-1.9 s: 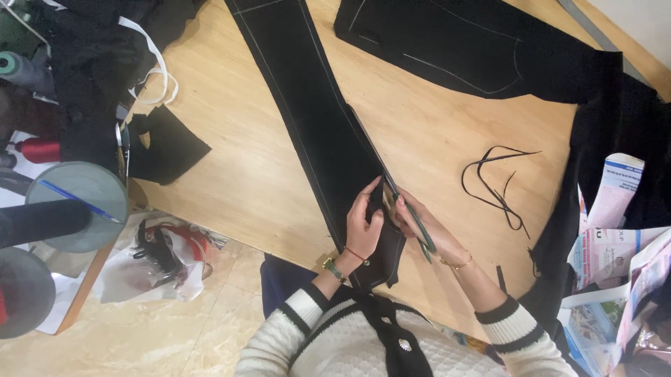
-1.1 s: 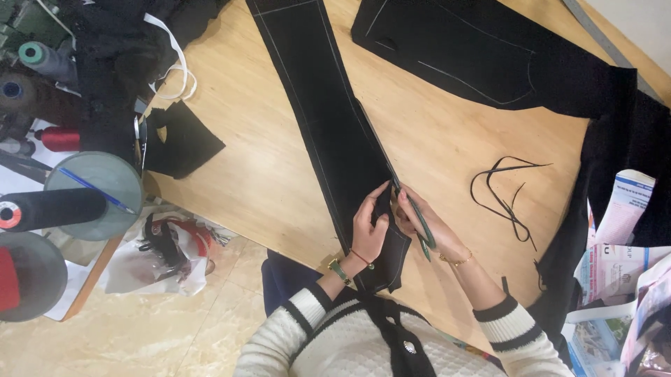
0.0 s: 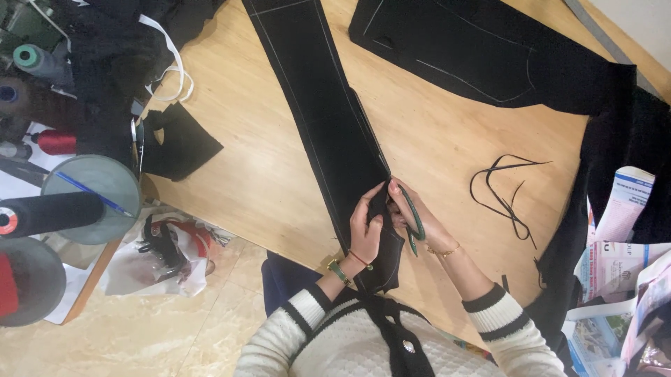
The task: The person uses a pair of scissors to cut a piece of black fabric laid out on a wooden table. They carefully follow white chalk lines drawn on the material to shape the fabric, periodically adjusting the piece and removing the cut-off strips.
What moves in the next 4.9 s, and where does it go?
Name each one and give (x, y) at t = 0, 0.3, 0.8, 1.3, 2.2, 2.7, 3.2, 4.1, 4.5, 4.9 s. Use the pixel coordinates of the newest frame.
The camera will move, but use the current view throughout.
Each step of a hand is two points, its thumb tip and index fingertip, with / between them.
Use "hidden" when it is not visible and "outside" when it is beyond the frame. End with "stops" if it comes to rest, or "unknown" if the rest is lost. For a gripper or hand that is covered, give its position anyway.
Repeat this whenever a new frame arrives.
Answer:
large green-handled scissors: (389, 176) (389, 176) (383, 165) (380, 160) (378, 157) (375, 148) (373, 145) (369, 137) stops
left hand: (379, 214)/(382, 186) (377, 214)/(381, 186) (372, 215)/(377, 193) (368, 215)/(375, 193) stops
right hand: (391, 180)/(378, 189) (390, 179)/(377, 186) (385, 172)/(373, 177) (380, 162)/(370, 170) (378, 157)/(371, 172) (376, 154)/(374, 150) (374, 153)/(374, 151) (364, 135)/(362, 136) (367, 133)/(365, 134) (366, 126)/(367, 137)

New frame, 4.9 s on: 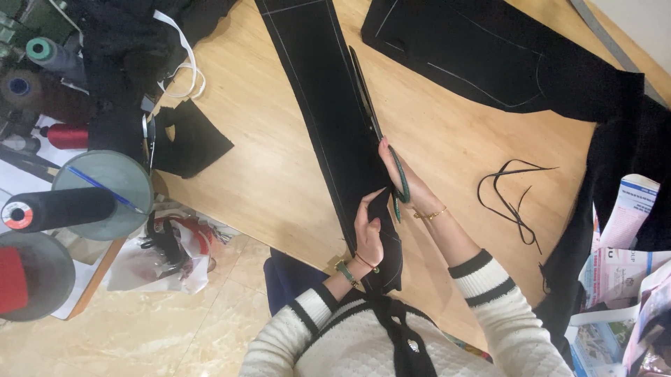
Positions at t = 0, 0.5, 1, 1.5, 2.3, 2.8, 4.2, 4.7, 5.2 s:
large green-handled scissors: (380, 133) (449, 177) (489, 221) (508, 226) (507, 225) (512, 230) (514, 211) stops
narrow black fabric panel: (344, 140) (345, 138) (357, 149) (363, 159) (368, 162) (365, 162) (382, 167) (463, 217) (402, 158)
left hand: (374, 217)/(382, 191) (408, 213)/(406, 208) (444, 265)/(443, 244) (414, 297)/(420, 263) (394, 279)/(397, 269) (401, 277)/(392, 256) (365, 242)/(346, 225) (328, 111)/(326, 97) (365, 114)/(361, 92)
right hand: (378, 127)/(376, 138) (448, 184)/(438, 180) (473, 253)/(496, 230) (499, 251)/(519, 227) (498, 252)/(518, 224) (480, 249)/(490, 227) (479, 252)/(486, 243) (589, 297)/(609, 282) (462, 127)/(497, 98)

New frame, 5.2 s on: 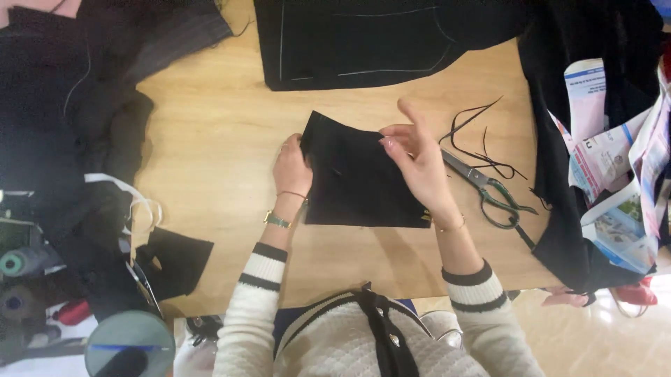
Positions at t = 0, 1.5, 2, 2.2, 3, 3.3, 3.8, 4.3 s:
large green-handled scissors: (483, 183) (468, 178) (473, 181) (473, 181) (473, 181) (473, 181) (473, 181) (478, 182)
narrow black fabric panel: (362, 176) (62, 138) (111, 174) stops
large black fabric with chalk outline: (398, 37) (398, 37) (398, 37) (399, 31) (386, 100) (391, 135) (407, 150) (406, 160)
left hand: (311, 152)/(298, 135) (107, 133)/(67, 143) (263, 67)/(236, 62) (276, 61)/(253, 62) (270, 176)/(265, 183) (286, 225)/(283, 234) (297, 236)/(292, 247) (336, 245)/(321, 233)
right hand: (389, 144)/(405, 104) (470, 189)/(480, 166) (496, 90)/(500, 83) (510, 48)/(505, 55) (472, 69)/(481, 73) (479, 94)/(487, 97) (489, 187)/(499, 163) (501, 223)/(508, 193)

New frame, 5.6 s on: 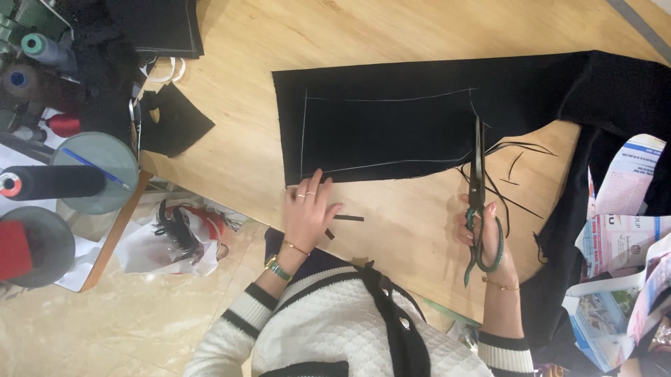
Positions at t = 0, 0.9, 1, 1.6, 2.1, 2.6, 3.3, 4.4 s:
large green-handled scissors: (477, 197) (372, 211) (372, 211) (411, 224) (467, 223) (471, 230) (521, 215) (546, 90)
large black fabric with chalk outline: (425, 117) (422, 115) (422, 115) (422, 115) (433, 122) (446, 120) (449, 117) (433, 117)
left hand: (342, 204)/(330, 181) (286, 196)/(283, 195) (286, 197)/(283, 195) (335, 207)/(331, 199) (396, 195)/(387, 181) (407, 194)/(405, 183) (423, 172)/(419, 140) (420, 172)/(417, 140)
right hand: (492, 200)/(459, 196) (374, 209)/(375, 233) (372, 210)/(362, 225) (435, 235)/(411, 225) (495, 234)/(449, 221) (509, 241)/(455, 224) (572, 219)/(508, 240) (542, 115)/(555, 100)

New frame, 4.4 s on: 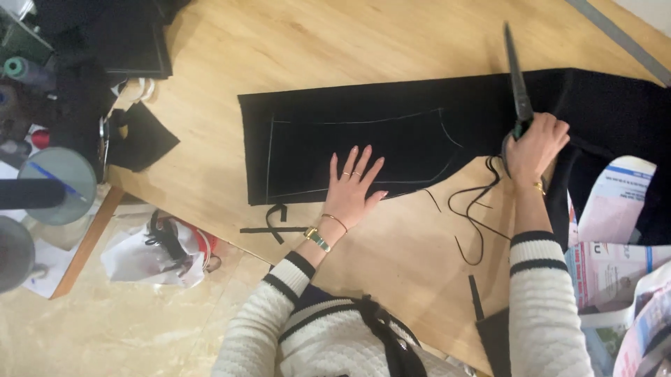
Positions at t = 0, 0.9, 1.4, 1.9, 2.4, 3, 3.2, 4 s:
large green-handled scissors: (523, 110) (533, 149) (527, 184) (454, 277) (405, 276) (387, 282) (372, 284) (371, 228)
large black fabric with chalk outline: (398, 136) (397, 145) (394, 143) (403, 138) (392, 137) (409, 133) (408, 131) (419, 133)
left hand: (385, 191)/(382, 158) (299, 147)/(292, 137) (232, 135)/(231, 130) (364, 177)/(367, 154) (385, 205)/(396, 198) (400, 173)/(412, 164) (396, 185)/(409, 174) (399, 192)/(405, 192)
right hand: (518, 135)/(531, 120) (513, 163)/(536, 160) (505, 200)/(525, 199) (485, 284)/(425, 276) (434, 292)/(380, 271) (395, 300)/(362, 273) (383, 302)/(349, 273) (373, 247)/(341, 223)

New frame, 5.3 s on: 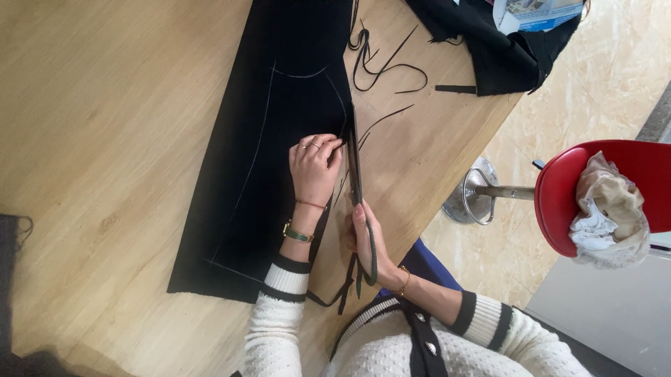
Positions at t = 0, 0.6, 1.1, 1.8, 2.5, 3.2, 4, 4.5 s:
large green-handled scissors: (356, 197) (363, 199) (379, 194) (381, 180) (381, 165) (377, 148) (385, 136) (395, 137)
right hand: (361, 209)/(343, 210) (365, 200)/(348, 217) (383, 202)/(369, 213) (386, 190)/(373, 183) (388, 172)/(376, 169) (383, 154)/(372, 158) (388, 140)/(383, 154) (401, 131)/(397, 160)

